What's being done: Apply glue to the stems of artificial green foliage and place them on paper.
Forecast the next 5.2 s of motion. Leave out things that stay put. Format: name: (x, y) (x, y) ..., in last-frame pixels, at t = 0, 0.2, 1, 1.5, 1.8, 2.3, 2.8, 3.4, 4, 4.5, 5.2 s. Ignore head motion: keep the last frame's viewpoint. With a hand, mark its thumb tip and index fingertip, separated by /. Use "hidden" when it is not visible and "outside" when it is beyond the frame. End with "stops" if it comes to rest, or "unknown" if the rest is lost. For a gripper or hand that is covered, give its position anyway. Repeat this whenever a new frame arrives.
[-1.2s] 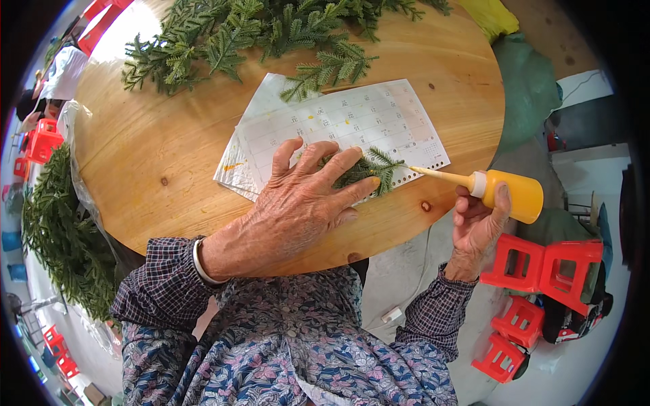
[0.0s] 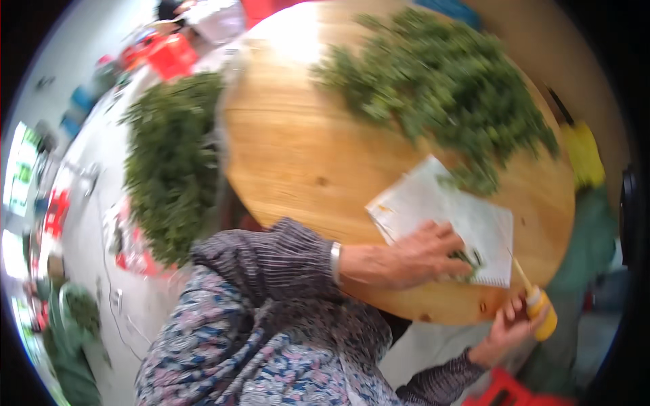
yellow glue squeeze bottle: (541, 313) (540, 295) (535, 293) (522, 311) (514, 314) (512, 313) (516, 310) (523, 316) (524, 322) (519, 325) (501, 314)
artificial green fir sprig: (466, 263) (456, 219) hidden hidden hidden hidden hidden hidden hidden hidden hidden
artificial green fir sprig: hidden hidden hidden hidden (410, 120) (404, 106) (424, 214) (404, 239) (418, 242) (421, 244) (427, 253)
left hand: (441, 273)/(462, 269) (433, 219)/(454, 216) (193, 102)/(195, 89) (388, 148)/(384, 137) (390, 140)/(392, 126) (378, 119)/(381, 100) (401, 222)/(407, 204) (393, 247)/(408, 229) (399, 252)/(417, 228) (398, 255)/(419, 234) unknown
right hand: (544, 307)/(533, 290) (547, 258)/(533, 239) (537, 282)/(529, 267) (525, 300)/(515, 284) (517, 302)/(509, 285) (515, 300)/(507, 283) (519, 298)/(509, 281) (526, 303)/(516, 284) (527, 314)/(518, 287) (515, 315)/(509, 282) (474, 288)/(495, 268)

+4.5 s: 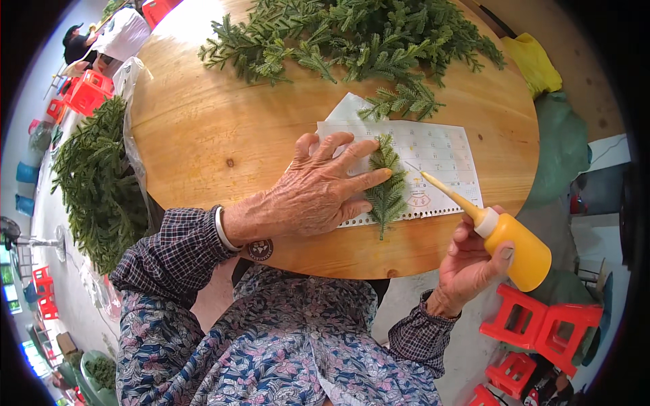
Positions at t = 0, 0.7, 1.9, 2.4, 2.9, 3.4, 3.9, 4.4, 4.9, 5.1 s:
yellow glue squeeze bottle: (517, 251) (495, 241) (490, 248) (488, 256) (480, 263) (466, 269) (475, 256) (465, 262) (464, 269) (464, 273)
artificial green fir sprig: (386, 186) (370, 182) stops
right hand: (511, 241)/(494, 207) (457, 219)/(474, 194) (448, 225)/(472, 200) (448, 233)/(470, 207) (440, 240)/(464, 213) (424, 244)/(454, 218) (428, 228)/(455, 205) (412, 233)/(441, 212) (412, 238)/(440, 217) (417, 242)/(443, 222)

